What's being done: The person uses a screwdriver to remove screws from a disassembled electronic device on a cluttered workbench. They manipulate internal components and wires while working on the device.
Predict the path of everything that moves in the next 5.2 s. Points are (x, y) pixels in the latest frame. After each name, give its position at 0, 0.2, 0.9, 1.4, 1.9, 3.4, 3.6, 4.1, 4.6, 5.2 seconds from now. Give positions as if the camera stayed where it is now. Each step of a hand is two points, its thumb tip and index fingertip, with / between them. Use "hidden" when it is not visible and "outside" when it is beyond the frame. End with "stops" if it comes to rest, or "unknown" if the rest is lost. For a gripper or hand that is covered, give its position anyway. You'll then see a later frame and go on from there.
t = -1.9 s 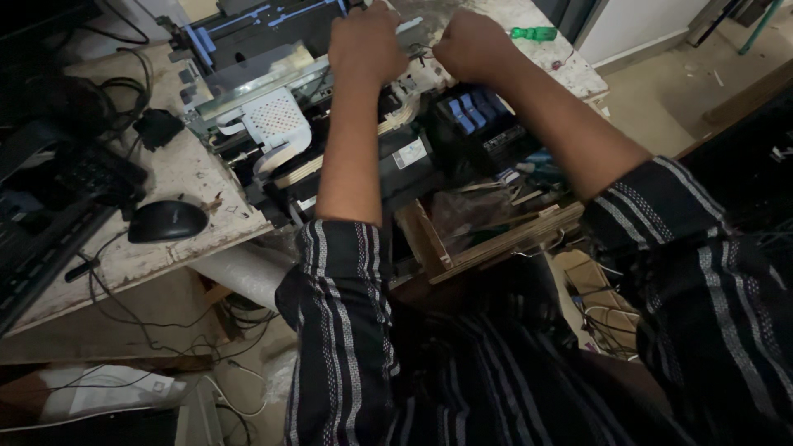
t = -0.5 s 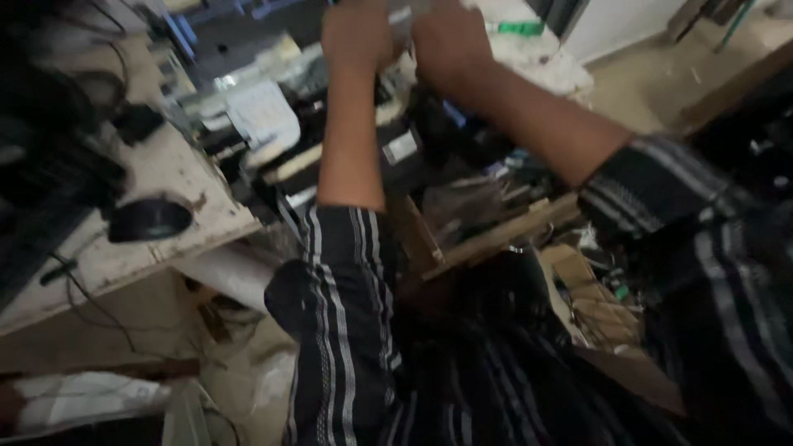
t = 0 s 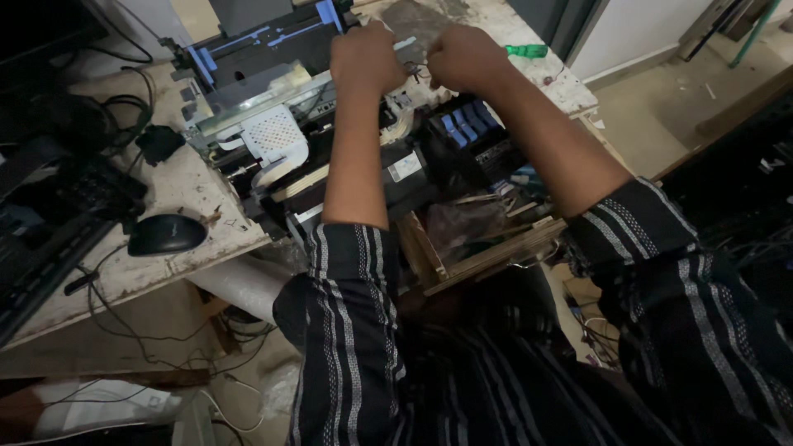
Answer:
right hand: (433, 68)/(429, 76) (417, 61)/(435, 53) unknown

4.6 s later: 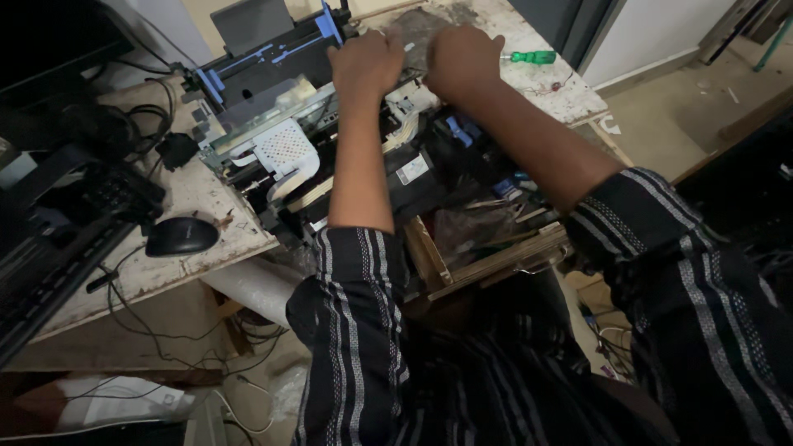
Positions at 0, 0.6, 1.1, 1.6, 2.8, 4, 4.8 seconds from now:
black-handled screwdriver: hidden hidden hidden hidden (417, 66) (421, 48) (457, 11)
left hand: (396, 25)/(381, 47) (395, 26)/(380, 23) (393, 25)/(375, 35) (377, 31)/(368, 34) (383, 29)/(371, 24) (384, 20)/(379, 11) (417, 8)/(419, 6)
right hand: (429, 77)/(439, 58) (421, 82)/(437, 67) (413, 68)/(437, 57) (412, 72)/(430, 66) (417, 67)/(433, 66) (426, 63)/(437, 51) (447, 36)/(443, 27)

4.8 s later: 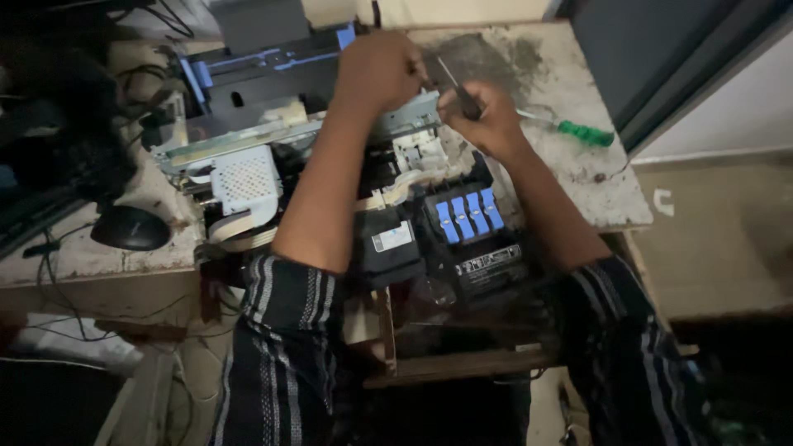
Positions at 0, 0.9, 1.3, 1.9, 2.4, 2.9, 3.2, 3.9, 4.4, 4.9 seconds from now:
black-handled screwdriver: (462, 94) (445, 98) (436, 99) (432, 89) (423, 87) (424, 83) (465, 59) (489, 74) (494, 93) hidden
small silver motor with wires: hidden hidden hidden hidden hidden hidden (437, 75) (482, 108) (488, 119) (491, 127)
left hand: (413, 77)/(417, 75) (407, 89)/(406, 83) (400, 88)/(399, 83) (406, 88)/(407, 86) (402, 88)/(395, 87) (409, 91)/(400, 87) (400, 73)/(400, 69) (417, 76)/(413, 72) (410, 82)/(416, 74) (405, 80)/(405, 74)
right hand: (443, 120)/(441, 108) (422, 124)/(432, 114) (422, 131)/(430, 114) (425, 116)/(418, 89) (418, 101)/(412, 84) (421, 94)/(418, 96) (452, 67)/(453, 71) (485, 88)/(489, 90) (491, 107)/(499, 100) (545, 148)/(550, 110)

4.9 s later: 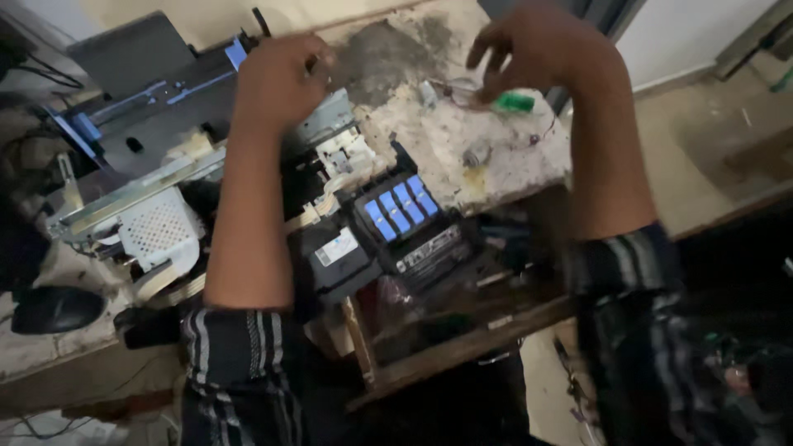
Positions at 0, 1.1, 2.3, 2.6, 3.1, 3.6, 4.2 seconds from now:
small silver motor with wires: (475, 155) (349, 67) hidden hidden hidden hidden hidden
left hand: (328, 65)/(326, 58) (322, 54)/(320, 69) (317, 77)/(316, 69) (318, 79)/(320, 74) (316, 71)/(302, 78) (323, 82)/(308, 80) (324, 82)/(322, 77)
right hand: (484, 102)/(480, 63) (373, 80)/(344, 51) (357, 105)/(331, 82) (358, 103)/(333, 78) (359, 102)/(333, 72) (334, 88)/(328, 78) (348, 89)/(340, 91)

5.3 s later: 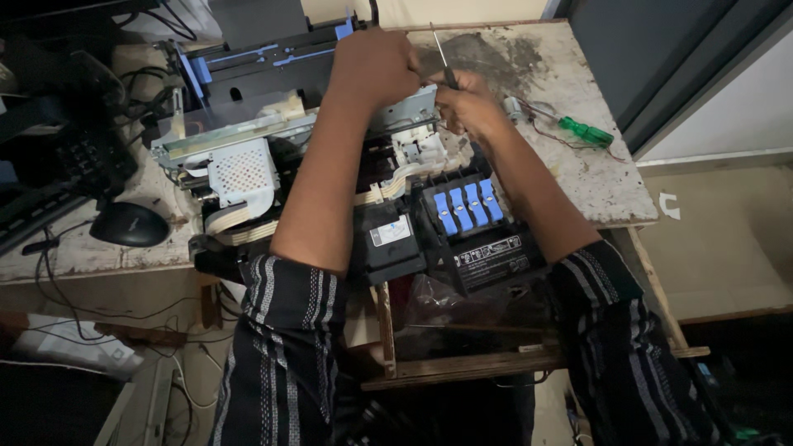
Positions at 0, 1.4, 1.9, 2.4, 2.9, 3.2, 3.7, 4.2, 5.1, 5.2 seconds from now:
left hand: (405, 78)/(412, 71) (420, 75)/(407, 69) (432, 72)/(408, 68) (429, 72)/(411, 68) (428, 72)/(410, 70) (426, 72)/(408, 71) (434, 74)/(412, 73) (435, 75)/(407, 82) (419, 72)/(413, 62) (419, 71)/(414, 65)

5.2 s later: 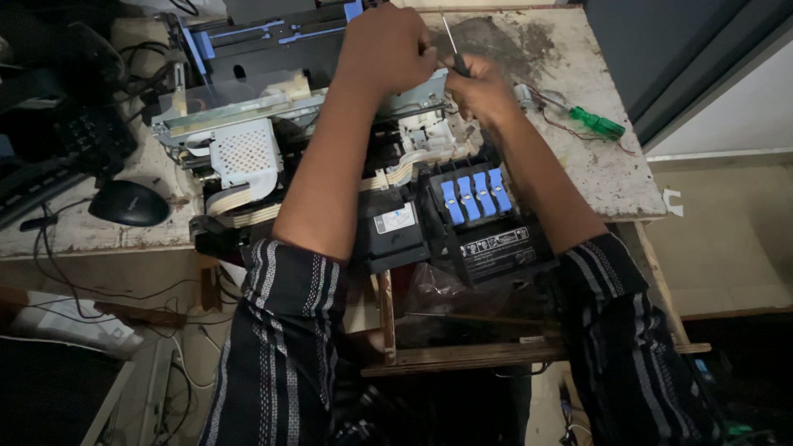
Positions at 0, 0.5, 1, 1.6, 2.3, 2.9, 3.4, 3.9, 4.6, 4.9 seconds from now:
left hand: (428, 54)/(424, 47) (437, 55)/(424, 55) (441, 55)/(423, 61) (442, 59)/(426, 58) (442, 56)/(424, 55) (446, 57)/(434, 50) (442, 59)/(419, 53) stops

